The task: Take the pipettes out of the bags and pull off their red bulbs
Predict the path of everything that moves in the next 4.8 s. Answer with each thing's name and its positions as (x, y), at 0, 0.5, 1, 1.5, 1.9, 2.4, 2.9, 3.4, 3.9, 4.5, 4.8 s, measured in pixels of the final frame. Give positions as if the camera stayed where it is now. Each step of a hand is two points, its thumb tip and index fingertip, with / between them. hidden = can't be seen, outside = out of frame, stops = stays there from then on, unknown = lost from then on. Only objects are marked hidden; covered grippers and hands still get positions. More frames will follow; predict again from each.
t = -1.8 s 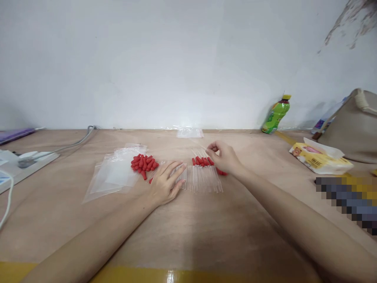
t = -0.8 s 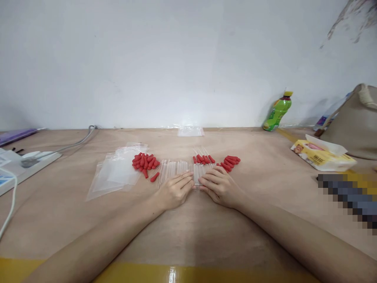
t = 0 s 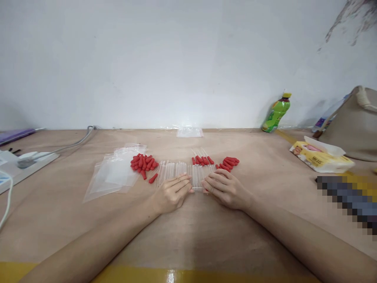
red rubber bulb: (204, 189) (240, 151) (232, 153) (236, 156) hidden hidden hidden hidden hidden hidden hidden
clear glass pipette tube: (194, 189) (185, 164) (188, 173) hidden hidden hidden hidden hidden hidden hidden hidden
red rubber bulb: (210, 160) (210, 160) (210, 160) (210, 160) (210, 160) (211, 160) (213, 181) (205, 183) (203, 188) (203, 189) (204, 192)
clear glass pipette tube: (206, 152) (206, 152) (206, 152) (206, 152) (206, 152) (206, 151) (203, 181) (196, 182) (195, 187) stops
left hand: (192, 190)/(194, 188) (179, 169)/(185, 163) (194, 186)/(197, 173) (196, 193)/(197, 174) (200, 197)/(197, 173) (201, 193)/(196, 167) (195, 187)/(202, 174) (195, 186)/(198, 180) (196, 189)/(198, 186) (196, 190)/(197, 188) (195, 191)/(196, 190)
right hand: (208, 191)/(202, 187) (235, 151)/(236, 144) (236, 154)/(236, 151) (235, 155)/(236, 155) (219, 155)/(220, 157) (211, 155)/(215, 161) (219, 181)/(213, 176) (205, 186)/(202, 182) (204, 189)/(200, 187) (202, 190)/(200, 186) (205, 191)/(200, 187)

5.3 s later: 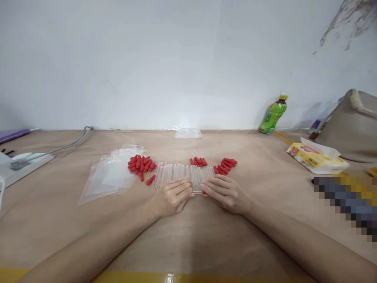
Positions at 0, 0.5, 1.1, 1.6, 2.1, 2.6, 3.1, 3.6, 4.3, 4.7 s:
red rubber bulb: (204, 193) (226, 161) (236, 161) (227, 161) (227, 162) hidden hidden hidden hidden hidden
clear glass pipette tube: (194, 193) (173, 167) (173, 168) hidden hidden hidden hidden hidden hidden hidden
red rubber bulb: hidden (204, 162) (204, 162) (204, 162) (204, 162) (203, 162) (204, 174) (203, 183) (201, 190) (203, 192)
clear glass pipette tube: hidden hidden hidden hidden (200, 154) (199, 153) (191, 170) (192, 182) (193, 189) (193, 191)
left hand: (193, 194)/(195, 192) (169, 170)/(171, 167) (166, 175)/(177, 167) (179, 197)/(183, 170) (181, 184)/(185, 174) (179, 181)/(184, 175) (180, 181)/(186, 167) (189, 185)/(194, 181) (191, 190)/(194, 188) (190, 192)/(194, 191)
right hand: (208, 194)/(201, 190) (232, 169)/(228, 162) (236, 164)/(235, 160) (228, 165)/(229, 165) (226, 161)/(226, 162) (198, 160)/(200, 163) (211, 174)/(207, 173) (206, 188)/(202, 180) (204, 189)/(199, 187) (206, 190)/(201, 189)

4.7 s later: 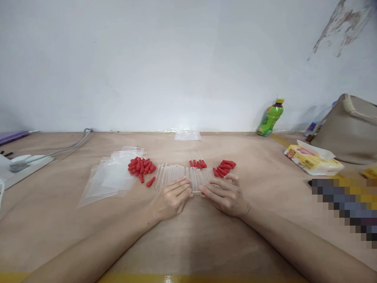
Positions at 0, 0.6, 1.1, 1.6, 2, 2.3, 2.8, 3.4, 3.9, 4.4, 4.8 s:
red rubber bulb: (203, 193) (200, 193) (202, 194) (205, 191) (234, 167) (233, 156) (225, 161) (220, 162) hidden hidden hidden
clear glass pipette tube: (193, 193) (193, 192) (193, 193) (193, 191) (176, 173) (184, 170) (197, 179) hidden hidden hidden hidden
red rubber bulb: (201, 164) (201, 164) (201, 164) (201, 164) (201, 164) (201, 164) (201, 164) (201, 164) (202, 164) (207, 183) (205, 188)
clear glass pipette tube: hidden hidden hidden hidden hidden hidden hidden hidden (198, 156) (195, 182) (195, 187)
left hand: (190, 194)/(194, 192) (189, 194)/(193, 191) (190, 195)/(192, 193) (187, 195)/(191, 194) (173, 180)/(178, 179) (179, 177)/(190, 169) (201, 189)/(204, 179) (212, 197)/(205, 169) (205, 192)/(201, 172) (188, 188)/(194, 178) (192, 188)/(195, 185)
right hand: (206, 192)/(201, 191) (199, 193)/(200, 192) (203, 192)/(202, 190) (209, 190)/(204, 190) (230, 168)/(226, 165) (231, 157)/(231, 156) (227, 160)/(229, 161) (212, 160)/(215, 163) (203, 158)/(204, 163) (215, 183)/(211, 183) (202, 191)/(201, 183)

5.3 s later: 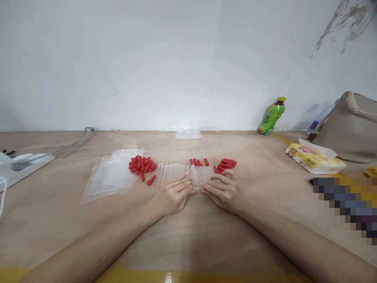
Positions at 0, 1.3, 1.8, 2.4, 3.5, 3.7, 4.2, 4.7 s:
red rubber bulb: (204, 189) (234, 155) (235, 157) hidden hidden hidden hidden hidden
clear glass pipette tube: (195, 189) (202, 173) (202, 178) hidden hidden hidden hidden hidden
red rubber bulb: (206, 162) (206, 162) (206, 162) (206, 162) (205, 189) (203, 191) (203, 190) (206, 188)
clear glass pipette tube: (204, 154) (204, 154) (204, 154) (203, 153) (197, 187) stops
left hand: (192, 191)/(195, 189) (199, 180)/(207, 176) (207, 193)/(207, 177) (207, 192)/(207, 178) (198, 190)/(200, 185) (198, 192)/(199, 188) (197, 192)/(199, 190) (195, 193)/(198, 191)
right hand: (205, 188)/(203, 186) (233, 155)/(234, 156) (235, 154)/(233, 157) (207, 157)/(213, 160) (206, 189)/(203, 186) (204, 191)/(202, 189) (208, 192)/(203, 190) (212, 192)/(206, 190)

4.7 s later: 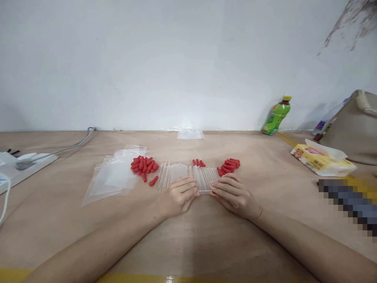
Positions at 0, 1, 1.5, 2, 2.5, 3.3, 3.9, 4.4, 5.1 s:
red rubber bulb: (213, 193) (234, 151) (234, 161) (232, 158) hidden hidden hidden hidden hidden
clear glass pipette tube: (201, 191) (207, 176) (210, 179) hidden hidden hidden hidden hidden hidden
red rubber bulb: (203, 164) (203, 164) (203, 164) (203, 164) (203, 163) (214, 186) (209, 192) (227, 181) (243, 147)
clear glass pipette tube: hidden hidden hidden hidden (200, 155) (202, 186) (199, 191) (185, 180) (198, 170)
left hand: (198, 195)/(201, 192) (202, 183)/(212, 178) (214, 195)/(214, 177) (200, 196)/(204, 188) (191, 192)/(195, 186) (197, 189)/(202, 182) (197, 193)/(201, 191) (181, 185)/(185, 183) (195, 177)/(200, 177)
right hand: (216, 193)/(210, 192) (237, 154)/(236, 151) (230, 162)/(230, 162) (230, 157)/(230, 159) (203, 160)/(206, 162) (218, 185)/(212, 184) (210, 192)/(206, 191) (225, 182)/(221, 181) (243, 149)/(242, 147)

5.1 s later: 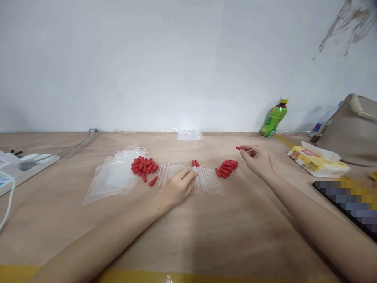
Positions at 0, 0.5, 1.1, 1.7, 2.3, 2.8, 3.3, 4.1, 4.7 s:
red rubber bulb: (240, 149) (235, 158) (236, 157) hidden hidden hidden hidden hidden hidden
clear glass pipette tube: (196, 171) (209, 178) hidden hidden hidden hidden hidden hidden hidden
red rubber bulb: (197, 164) (197, 164) (197, 164) (197, 164) (198, 156) (207, 186) (203, 191) (205, 195) (224, 182)
clear glass pipette tube: hidden hidden hidden hidden (190, 148) (198, 187) (197, 189) (197, 193) (186, 183)
left hand: (194, 178)/(198, 177) (209, 186)/(208, 190) (203, 195)/(206, 186) (186, 192)/(191, 185) (184, 192)/(190, 183) (196, 196)/(201, 185) (198, 192)/(200, 187) (196, 196)/(199, 195) (184, 187)/(189, 185)
right hand: (241, 151)/(239, 148) (232, 157)/(233, 157) (234, 155)/(233, 157) (211, 155)/(214, 159) (199, 158)/(200, 159) (212, 188)/(207, 185) (204, 191)/(200, 186) (208, 195)/(201, 193) (225, 187)/(218, 182)

